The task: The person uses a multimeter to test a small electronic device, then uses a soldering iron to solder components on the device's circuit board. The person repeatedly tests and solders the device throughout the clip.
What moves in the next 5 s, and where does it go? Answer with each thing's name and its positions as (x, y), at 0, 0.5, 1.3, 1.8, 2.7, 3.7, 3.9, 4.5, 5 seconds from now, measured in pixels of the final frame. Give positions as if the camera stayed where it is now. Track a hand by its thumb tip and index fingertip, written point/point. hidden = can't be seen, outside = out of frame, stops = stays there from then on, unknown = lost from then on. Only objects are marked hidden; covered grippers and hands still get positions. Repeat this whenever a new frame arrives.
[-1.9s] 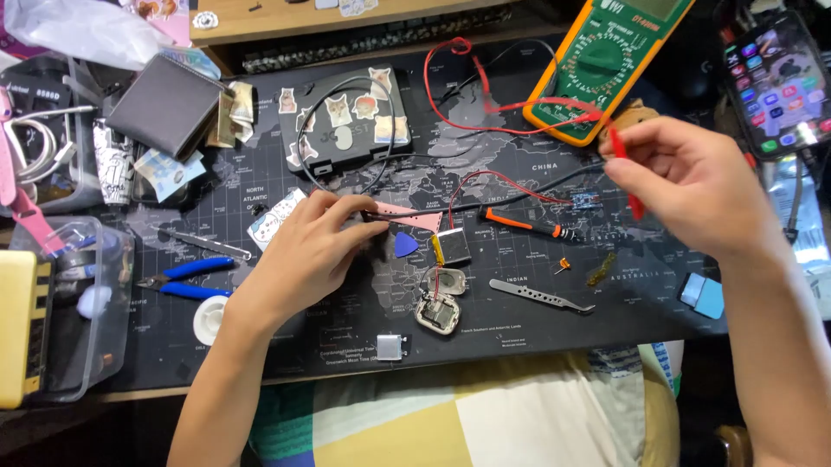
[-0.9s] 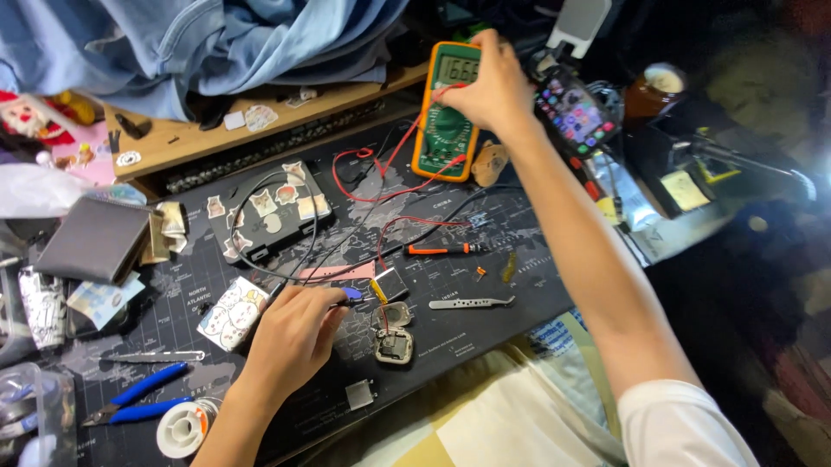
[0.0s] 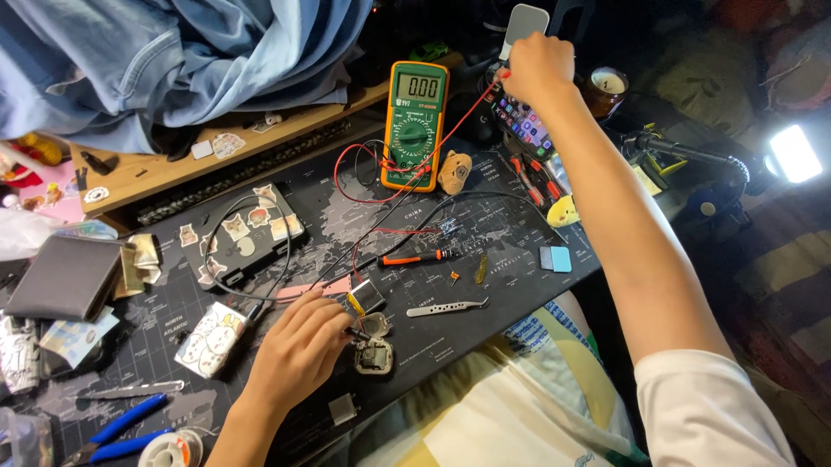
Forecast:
red multimeter probe: (503, 75) (520, 81) (509, 79) (518, 95) (538, 104) (472, 147) (464, 222) (453, 304) (455, 346)
black multimeter probe: (351, 332) (347, 329) (345, 334) (344, 332) (343, 333) (355, 262) (338, 277) (323, 346) (348, 342)
left hand: (350, 334)/(350, 322) (341, 331)/(343, 319) (340, 336)/(343, 323) (336, 334)/(339, 321) (338, 335)/(341, 323) (345, 265)/(347, 261) (323, 275)/(337, 270) (340, 339)/(348, 334) (348, 341)/(361, 342)
right hand: (512, 76)/(528, 76) (517, 84)/(517, 61) (501, 74)/(536, 81) (520, 108)/(546, 96) (543, 138)/(541, 82) (459, 76)/(446, 145) (453, 172)/(451, 217) (438, 319)/(432, 310) (439, 352)/(431, 338)

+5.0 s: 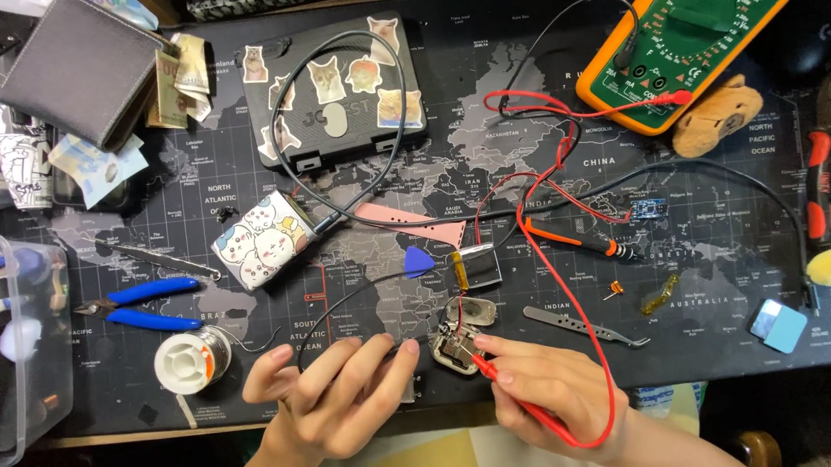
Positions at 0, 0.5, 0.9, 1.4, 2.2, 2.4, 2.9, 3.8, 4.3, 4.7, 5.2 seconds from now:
red multimeter probe: (526, 402) (519, 395) (519, 393) (512, 391) (512, 392) (513, 393) (512, 393) (505, 416) (501, 434) (496, 430) (490, 429)
black multimeter probe: (392, 349) (394, 349) (392, 349) (398, 346) (394, 349) (394, 349) (391, 349) (382, 351) (364, 345) (359, 338) (357, 334)
left hand: (393, 352)/(408, 353) (394, 351)/(410, 356) (396, 351)/(408, 360) (391, 352)/(414, 355) (391, 347)/(413, 351) (389, 347)/(411, 352) (390, 347)/(410, 355) (405, 385)/(419, 334) (402, 405)/(418, 349) (403, 387)/(416, 344) (409, 370)/(412, 341)
right hand: (498, 386)/(499, 378) (495, 383)/(496, 375) (494, 378)/(502, 378) (486, 374)/(498, 379) (485, 378)/(497, 382) (486, 380)/(495, 383) (484, 383)/(493, 380) (464, 382)/(482, 386) (464, 392)/(456, 376) (457, 388)/(449, 372) (461, 388)/(445, 368)

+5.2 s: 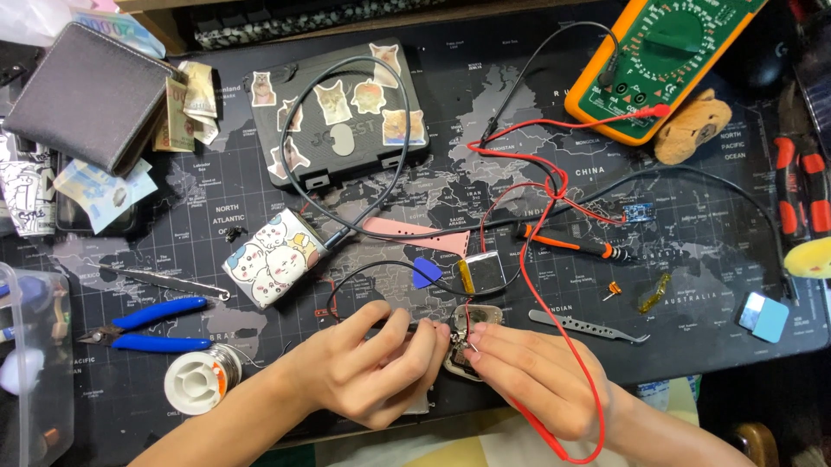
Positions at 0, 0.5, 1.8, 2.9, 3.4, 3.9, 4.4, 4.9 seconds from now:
red multimeter probe: (522, 410) (520, 401) (528, 404) (524, 397) (526, 394) (525, 395) (525, 395) (529, 390)
black multimeter probe: (390, 326) (391, 324) (427, 330) (425, 329) (416, 334) stops
right hand: (490, 373)/(473, 356) (483, 371)/(470, 356) (485, 365)/(480, 350) (486, 366)/(479, 349) (483, 359)/(477, 346) (482, 361)/(477, 346) (486, 357)/(480, 345) (487, 354)/(482, 341)

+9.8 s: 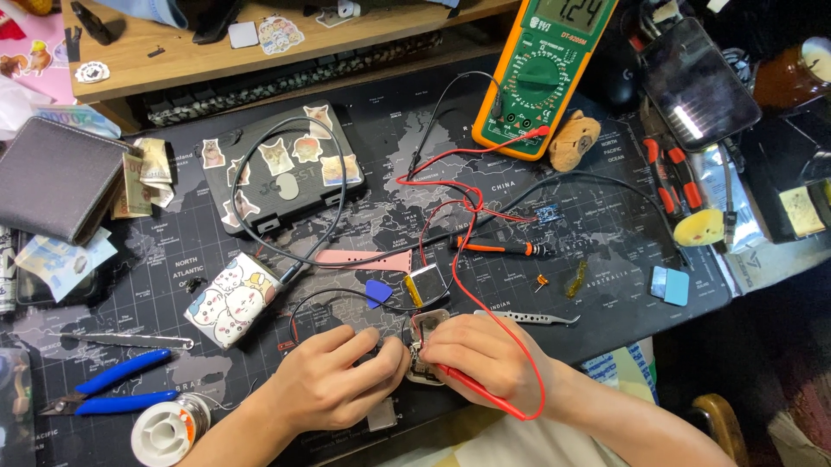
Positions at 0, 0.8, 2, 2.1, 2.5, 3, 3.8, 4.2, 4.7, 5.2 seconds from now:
red multimeter probe: (475, 388) (478, 388) (478, 387) (478, 387) (478, 386) (478, 389) (522, 365) (513, 368) (500, 376) (492, 388)
black multimeter probe: (370, 352) (370, 351) (369, 352) (368, 352) (367, 353) (367, 356) (352, 343) (355, 354) (366, 354) (357, 351)
left hand: (404, 362)/(397, 354) (404, 359)/(399, 353) (402, 359)/(393, 351) (401, 360)/(394, 350) (403, 362)/(393, 351) (402, 364)/(395, 353) (382, 349)/(384, 345) (389, 364)/(391, 351) (391, 380)/(399, 351) (400, 382)/(401, 352)
right hand: (432, 363)/(425, 355) (431, 365)/(426, 354) (433, 364)/(425, 353) (433, 363)/(425, 354) (434, 363)/(426, 354) (433, 365)/(425, 357) (453, 348)/(463, 346) (447, 358)/(451, 354) (440, 366)/(440, 353) (438, 366)/(437, 363)

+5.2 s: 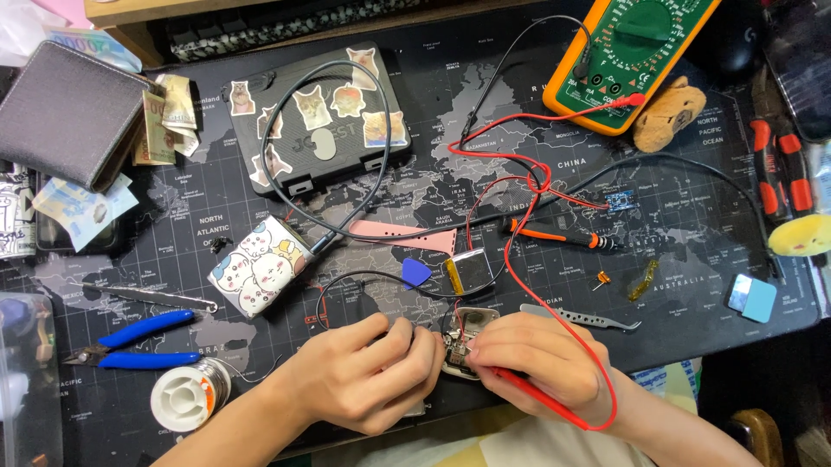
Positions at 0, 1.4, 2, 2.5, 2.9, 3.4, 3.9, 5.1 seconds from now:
red multimeter probe: (535, 394) (534, 396) (520, 396) (520, 395) (528, 408) (528, 410) (527, 409) (676, 274)
black multimeter probe: (390, 337) (411, 342) (409, 346) (408, 347) (414, 344) (414, 343) (413, 342) hidden
left hand: (435, 378)/(437, 342) (435, 370)/(437, 348) (436, 368)/(435, 347) (440, 369)/(435, 347) (449, 369)/(437, 349) (448, 372)/(435, 354) (447, 371)/(434, 352) (437, 414)/(399, 341)
right hand: (475, 362)/(475, 358) (474, 364)/(469, 363) (467, 362)/(467, 345) (469, 355)/(465, 344) (470, 365)/(456, 350) (471, 366)/(456, 351) (469, 367)/(455, 351) (644, 262)/(645, 312)

